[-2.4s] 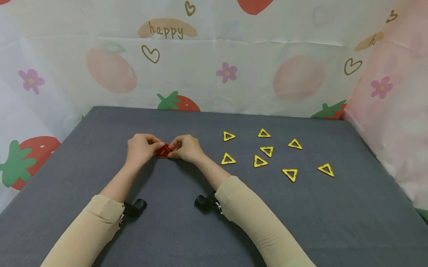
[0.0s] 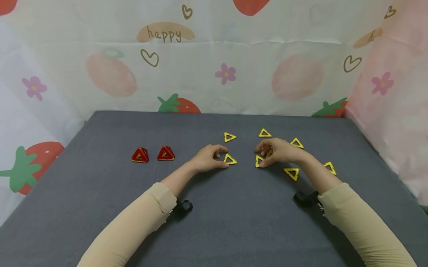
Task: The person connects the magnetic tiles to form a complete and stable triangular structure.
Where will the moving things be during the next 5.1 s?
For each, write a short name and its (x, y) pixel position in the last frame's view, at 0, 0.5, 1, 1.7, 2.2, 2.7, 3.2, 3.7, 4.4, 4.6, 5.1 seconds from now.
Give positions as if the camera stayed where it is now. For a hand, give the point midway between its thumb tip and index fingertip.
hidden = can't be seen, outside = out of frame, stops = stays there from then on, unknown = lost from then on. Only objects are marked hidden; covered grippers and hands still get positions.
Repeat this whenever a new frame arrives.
yellow and red triangular magnetic tile: (229, 160) (229, 160) (229, 161) (225, 161) (243, 192) (243, 200) stops
yellow and red triangular magnetic tile: (259, 162) (259, 162) (259, 162) (259, 162) (259, 162) (259, 162) (259, 162) (260, 161) (258, 165) (256, 175) (254, 188)
left hand: (225, 156) (225, 156) (225, 157) (223, 154) (239, 181) (240, 189) (238, 191) (237, 194) stops
right hand: (252, 156) (252, 158) (252, 158) (252, 159) (252, 159) (252, 159) (252, 158) (253, 159) (253, 161) (252, 169) (250, 183)

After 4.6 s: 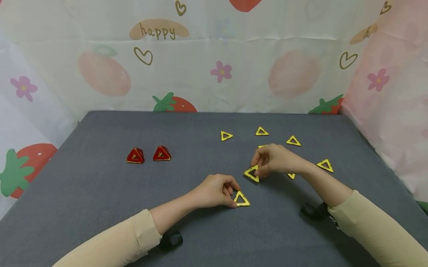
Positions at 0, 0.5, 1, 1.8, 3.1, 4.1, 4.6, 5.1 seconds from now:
yellow and red triangular magnetic tile: (253, 174) (251, 188) (248, 193) (242, 191) (230, 196) stops
left hand: (235, 194) (234, 194) (234, 195) (231, 193) stops
right hand: (249, 168) (247, 182) (243, 187) (239, 187) (227, 189) (226, 135) (221, 130) (220, 133)

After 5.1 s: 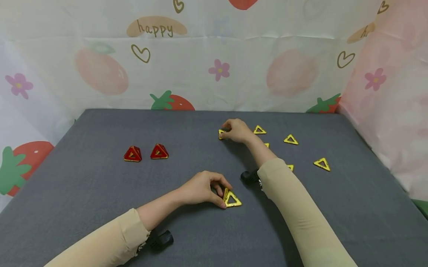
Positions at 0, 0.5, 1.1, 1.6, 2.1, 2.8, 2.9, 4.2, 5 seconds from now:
yellow and red triangular magnetic tile: (222, 134) (223, 134) (227, 136) (235, 136) (245, 160) (243, 187) (243, 188) (236, 194) (236, 195)
right hand: (218, 132) (218, 133) (222, 132) (230, 133) (240, 156) (239, 181) (238, 182) (232, 190) (230, 191)

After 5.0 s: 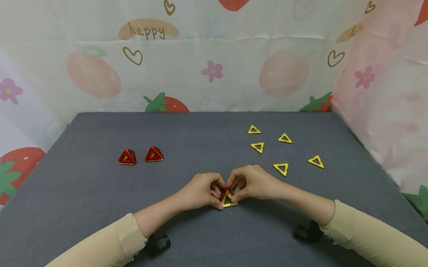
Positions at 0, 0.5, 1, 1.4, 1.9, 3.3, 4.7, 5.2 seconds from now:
yellow and red triangular magnetic tile: (282, 169) (282, 169) (282, 169) (282, 169) (282, 169) (282, 168) (236, 192) (228, 201)
right hand: (225, 191) (226, 191) (237, 173) (258, 157) (273, 160) (275, 165) (234, 188) (228, 197)

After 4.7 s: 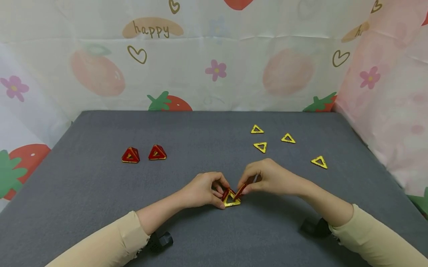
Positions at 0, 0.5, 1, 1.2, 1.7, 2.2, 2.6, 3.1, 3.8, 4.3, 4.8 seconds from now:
yellow and red triangular magnetic tile: (240, 191) (232, 200) (230, 200) (230, 200) (230, 199) (230, 199) (229, 199) (226, 191) (204, 156) (188, 144) (183, 147)
left hand: (224, 194) (224, 194) (223, 193) (223, 192) (221, 195) (223, 195) (222, 196) (220, 188) (199, 154) (186, 141) (181, 140)
right hand: (237, 188) (230, 196) (229, 196) (228, 194) (233, 193) (231, 198) (231, 198) (228, 190) (205, 157) (190, 146) (185, 148)

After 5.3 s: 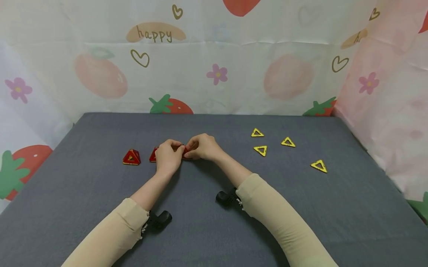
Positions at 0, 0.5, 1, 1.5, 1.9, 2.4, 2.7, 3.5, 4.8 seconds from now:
yellow and red triangular magnetic tile: (261, 151) (261, 151) (261, 151) (261, 151) (261, 151) (261, 149) (261, 150) (257, 151) (221, 196)
left hand: (183, 144) (183, 144) (188, 141) (221, 146) (249, 145) (259, 145) (259, 147) (253, 148) (220, 185)
right hand: (185, 152) (185, 152) (195, 146) (230, 133) (275, 135) (310, 159) stops

